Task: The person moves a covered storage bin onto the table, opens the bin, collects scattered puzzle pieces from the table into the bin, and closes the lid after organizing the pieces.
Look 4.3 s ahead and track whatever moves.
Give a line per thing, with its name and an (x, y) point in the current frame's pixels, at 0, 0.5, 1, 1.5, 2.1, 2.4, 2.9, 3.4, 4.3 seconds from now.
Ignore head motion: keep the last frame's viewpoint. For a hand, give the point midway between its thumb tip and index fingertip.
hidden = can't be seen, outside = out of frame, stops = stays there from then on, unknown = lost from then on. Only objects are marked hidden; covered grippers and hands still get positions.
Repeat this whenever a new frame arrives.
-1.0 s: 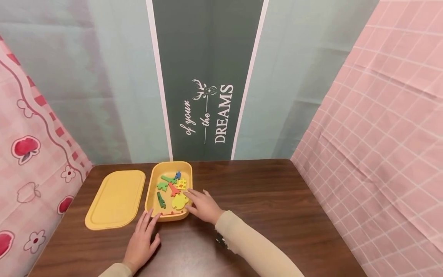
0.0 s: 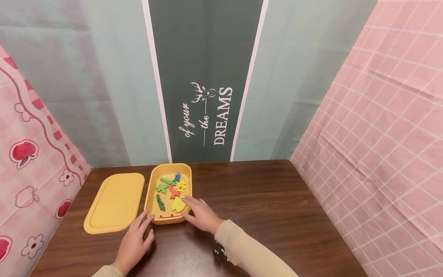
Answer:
left hand: (155, 226) (146, 218) (128, 209) (113, 208) (105, 211) (103, 212) (102, 213) (101, 215) (95, 217)
right hand: (184, 210) (167, 215) (140, 213) (126, 215) stops

